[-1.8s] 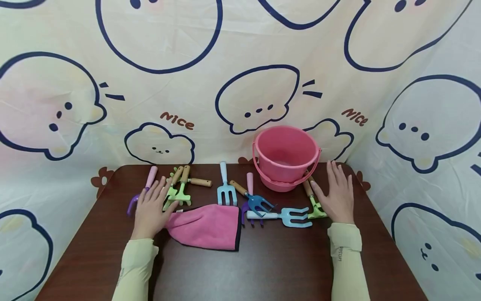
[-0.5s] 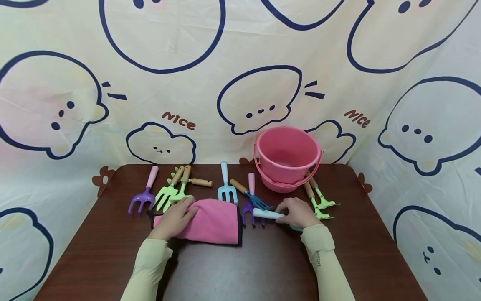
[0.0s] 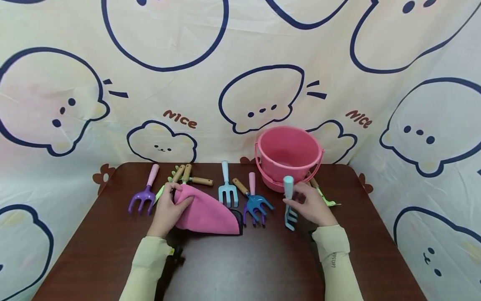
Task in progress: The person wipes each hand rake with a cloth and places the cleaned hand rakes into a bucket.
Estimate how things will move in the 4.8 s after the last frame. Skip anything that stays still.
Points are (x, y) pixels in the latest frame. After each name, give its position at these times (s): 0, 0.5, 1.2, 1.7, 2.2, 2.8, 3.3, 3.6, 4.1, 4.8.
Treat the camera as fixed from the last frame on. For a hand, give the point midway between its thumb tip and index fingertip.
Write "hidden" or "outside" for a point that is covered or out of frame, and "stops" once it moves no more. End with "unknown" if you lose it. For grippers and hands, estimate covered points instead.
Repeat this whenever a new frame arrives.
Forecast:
pink and dark gray cloth: (204, 213) (203, 209) (224, 213) (223, 219) (223, 226) (224, 228) (223, 229) (224, 229) (219, 213) (224, 216)
light blue hand rake: (289, 201) (294, 191) (262, 206) (255, 209) (256, 212) (260, 212) (263, 212) (266, 211) (273, 197) (243, 187)
left hand: (183, 194) (181, 178) (232, 194) (236, 207) (237, 210) (234, 213) (233, 212) (231, 212) (207, 192) (214, 192)
right hand: (280, 199) (291, 187) (259, 205) (251, 209) (257, 210) (261, 210) (267, 208) (269, 207) (281, 194) (251, 195)

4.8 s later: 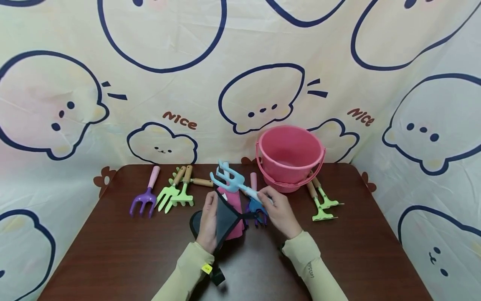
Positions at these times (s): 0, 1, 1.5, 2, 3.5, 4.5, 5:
pink and dark gray cloth: (225, 217) (225, 219) (220, 221) (227, 222) (212, 220) (215, 210) (217, 204)
light blue hand rake: (244, 188) (242, 198) (244, 201) (238, 195) (238, 204) (251, 195) (257, 211)
left hand: (215, 194) (210, 195) (200, 188) (218, 190) (215, 195) unknown
right hand: (253, 196) (248, 207) (252, 209) (245, 206) (246, 213) (260, 205) (244, 209)

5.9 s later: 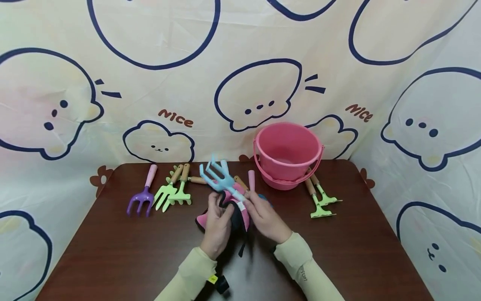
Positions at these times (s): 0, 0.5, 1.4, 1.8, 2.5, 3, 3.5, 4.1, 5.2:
pink and dark gray cloth: (234, 216) (212, 221) (220, 225) (218, 225) (218, 233) stops
light blue hand rake: (234, 190) (240, 198) (255, 205) (258, 203) (284, 190) (284, 189) (292, 159) (297, 137) (279, 156)
left hand: (224, 195) (236, 207) (251, 217) (249, 221) (243, 220) (232, 214) stops
right hand: (238, 203) (249, 195) (256, 199) (260, 194) (288, 182) (290, 178) (299, 157) (299, 131) (287, 149)

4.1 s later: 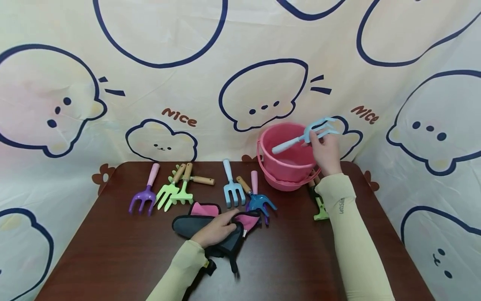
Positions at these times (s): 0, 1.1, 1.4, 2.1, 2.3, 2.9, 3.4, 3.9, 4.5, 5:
pink and dark gray cloth: (219, 233) (219, 234) (219, 234) (218, 233) (219, 232) (221, 220) (216, 203) (231, 222) (234, 223) (238, 228)
light blue hand rake: (302, 138) (283, 157) stops
dark blue hand rake with wooden handle: (254, 196) (254, 196) (254, 196) (254, 196) (254, 196) (258, 196) (248, 195) (252, 205) (246, 190) (255, 193)
left hand: (234, 217) (234, 217) (234, 217) (234, 217) (234, 217) (217, 196) (203, 186) (229, 205) (228, 203) (236, 206)
right hand: (304, 133) (291, 151) (293, 146) (256, 189) (256, 196) (261, 192) (255, 194) (258, 202) (266, 175) (244, 186)

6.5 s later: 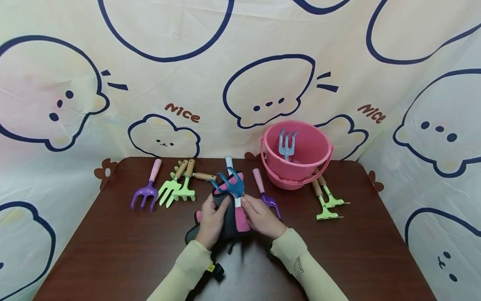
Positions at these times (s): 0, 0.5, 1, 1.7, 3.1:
pink and dark gray cloth: (228, 219) (225, 218) (218, 211) hidden hidden
left hand: (225, 191) (218, 192) (207, 189) unknown

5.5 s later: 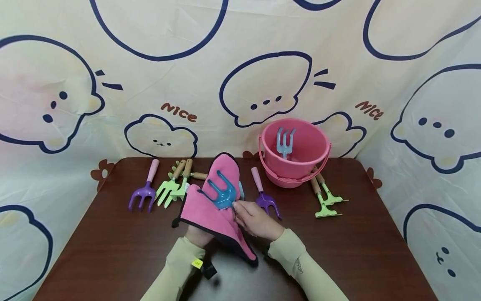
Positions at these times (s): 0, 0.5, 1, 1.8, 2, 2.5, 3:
dark blue hand rake with wooden handle: (231, 201) (229, 189) (234, 195) (245, 206) (247, 207) (263, 192) (305, 149)
right hand: (230, 213) (227, 214) (241, 197) (251, 190) (254, 188) (279, 174) (322, 158)

